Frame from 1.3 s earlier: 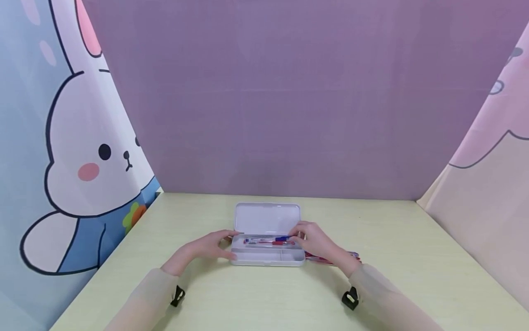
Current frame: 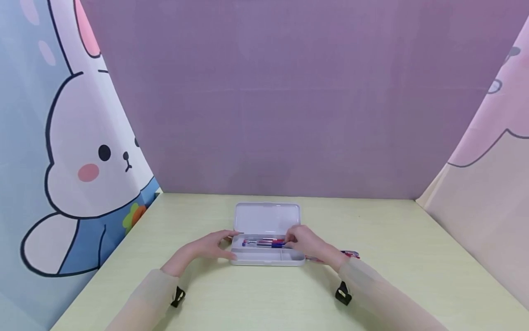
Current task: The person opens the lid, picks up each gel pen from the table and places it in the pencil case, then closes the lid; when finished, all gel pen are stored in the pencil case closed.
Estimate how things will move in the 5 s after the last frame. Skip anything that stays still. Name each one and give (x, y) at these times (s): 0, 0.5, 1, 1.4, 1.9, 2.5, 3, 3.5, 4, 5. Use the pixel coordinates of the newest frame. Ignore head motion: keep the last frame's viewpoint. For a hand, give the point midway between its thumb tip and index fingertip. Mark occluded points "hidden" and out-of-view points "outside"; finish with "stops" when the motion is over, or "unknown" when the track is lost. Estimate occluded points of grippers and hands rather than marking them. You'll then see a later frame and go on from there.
right hand: (284, 245) (285, 242) (288, 241) (292, 236) (301, 231) (319, 235) (331, 240) (341, 244) (344, 248) (347, 250)

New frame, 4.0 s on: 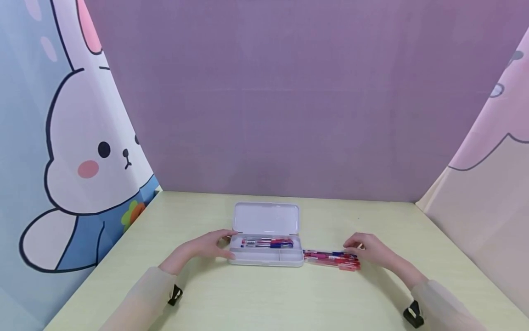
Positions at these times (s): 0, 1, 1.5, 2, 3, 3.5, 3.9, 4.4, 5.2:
blue gel pen: (327, 253) (329, 251) (329, 246) (328, 238) (304, 235) (291, 236) (282, 239) (273, 242) (267, 243)
right hand: (343, 250) (346, 252) (348, 249) (349, 241) (324, 238) (311, 238) (301, 239) (291, 243) (284, 247)

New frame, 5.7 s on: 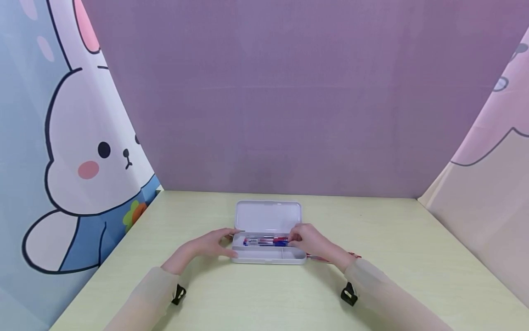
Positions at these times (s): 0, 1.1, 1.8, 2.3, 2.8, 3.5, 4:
right hand: (287, 245) (290, 240) (303, 235) (320, 236) (336, 241) (344, 253) (346, 255)

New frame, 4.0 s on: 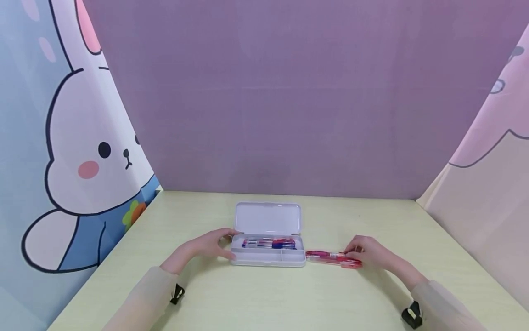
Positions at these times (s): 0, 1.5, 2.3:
gel pen with pink-red grip: (330, 255) (314, 238) (292, 230)
right hand: (344, 256) (330, 238) (307, 230)

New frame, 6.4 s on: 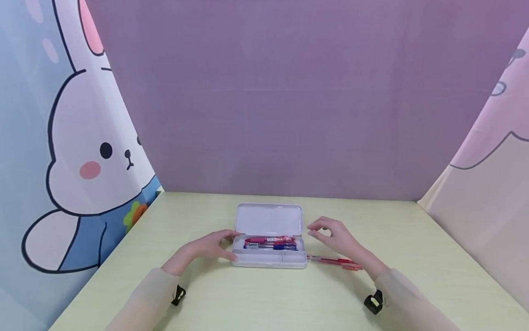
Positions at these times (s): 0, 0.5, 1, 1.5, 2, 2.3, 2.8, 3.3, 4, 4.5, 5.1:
clear gel pen with red cap: (334, 260) (334, 260) (334, 260) (334, 260) (335, 260) (335, 259) (336, 259) (337, 256) (327, 241) (312, 237) (292, 235)
right hand: (307, 232) (324, 235) (339, 244) (348, 253) (352, 263) (350, 262) (351, 261) (354, 255) (344, 246) (329, 240) (308, 237)

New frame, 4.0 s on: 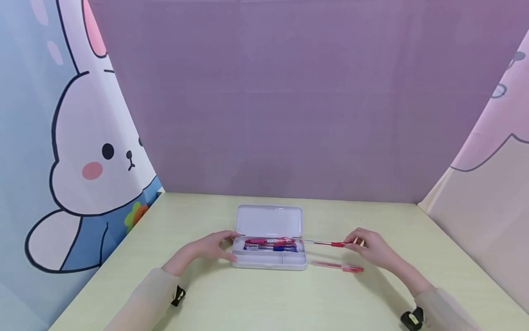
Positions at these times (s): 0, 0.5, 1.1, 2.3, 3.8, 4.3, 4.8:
clear gel pen with red cap: (327, 243) (312, 239) (292, 236) (272, 243) stops
right hand: (344, 247) (329, 241) (308, 239) (284, 244) (288, 242) (293, 241) (308, 238)

